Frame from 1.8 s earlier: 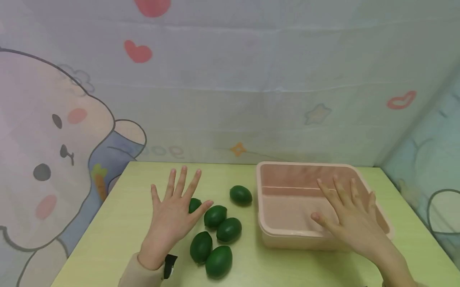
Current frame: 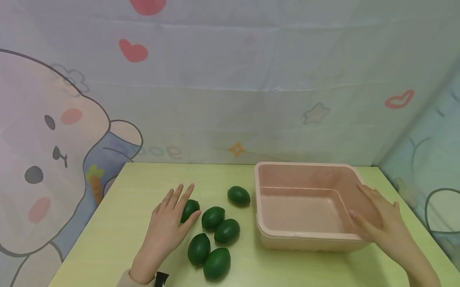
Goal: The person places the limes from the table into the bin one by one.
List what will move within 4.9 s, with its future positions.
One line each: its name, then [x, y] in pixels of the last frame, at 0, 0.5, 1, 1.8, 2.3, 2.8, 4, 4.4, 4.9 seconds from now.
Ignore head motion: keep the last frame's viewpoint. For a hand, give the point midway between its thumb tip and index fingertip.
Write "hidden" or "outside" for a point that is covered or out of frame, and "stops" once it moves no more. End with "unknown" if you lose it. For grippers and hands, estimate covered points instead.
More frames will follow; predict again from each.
left hand: [198, 195] [195, 197] [193, 199] [191, 200] [192, 201] [192, 202] [195, 204] stops
right hand: [345, 194] [359, 196] [351, 209] [330, 225] [329, 232] stops

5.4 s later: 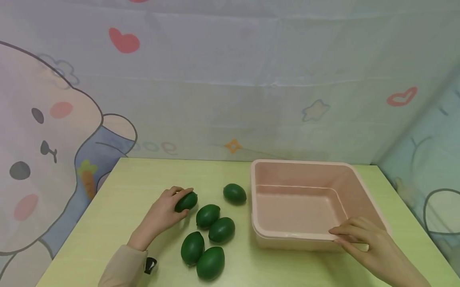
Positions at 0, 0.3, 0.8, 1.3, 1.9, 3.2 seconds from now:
green lime: [186, 202] [188, 199] [194, 194] [205, 190] [219, 187] [257, 165]
left hand: [192, 196] [193, 193] [200, 189] [210, 186] [225, 183] [258, 163]

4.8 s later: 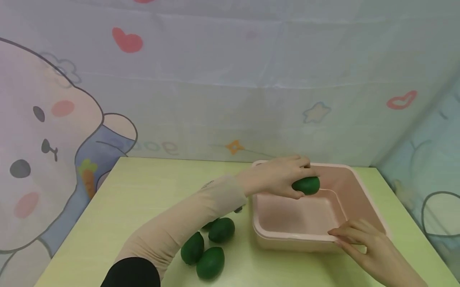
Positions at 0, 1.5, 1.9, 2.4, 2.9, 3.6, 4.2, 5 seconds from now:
green lime: [306, 184] [309, 212] stops
left hand: [305, 183] [291, 185] [280, 183] [265, 183] [245, 189] [225, 194] [216, 200] [214, 205]

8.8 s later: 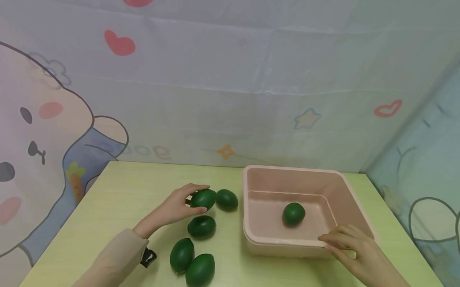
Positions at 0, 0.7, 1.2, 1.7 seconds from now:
green lime: [203, 199] [214, 189] [221, 182] [229, 175]
left hand: [209, 194] [218, 185] [224, 179] [232, 172]

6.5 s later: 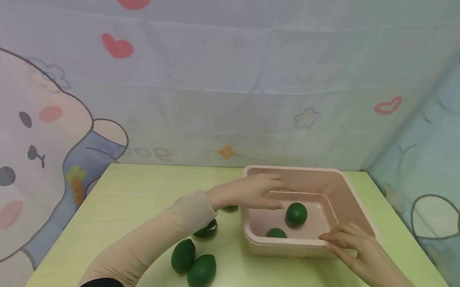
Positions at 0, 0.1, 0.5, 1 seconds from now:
left hand: [284, 195] [283, 196] [279, 195] [271, 191]

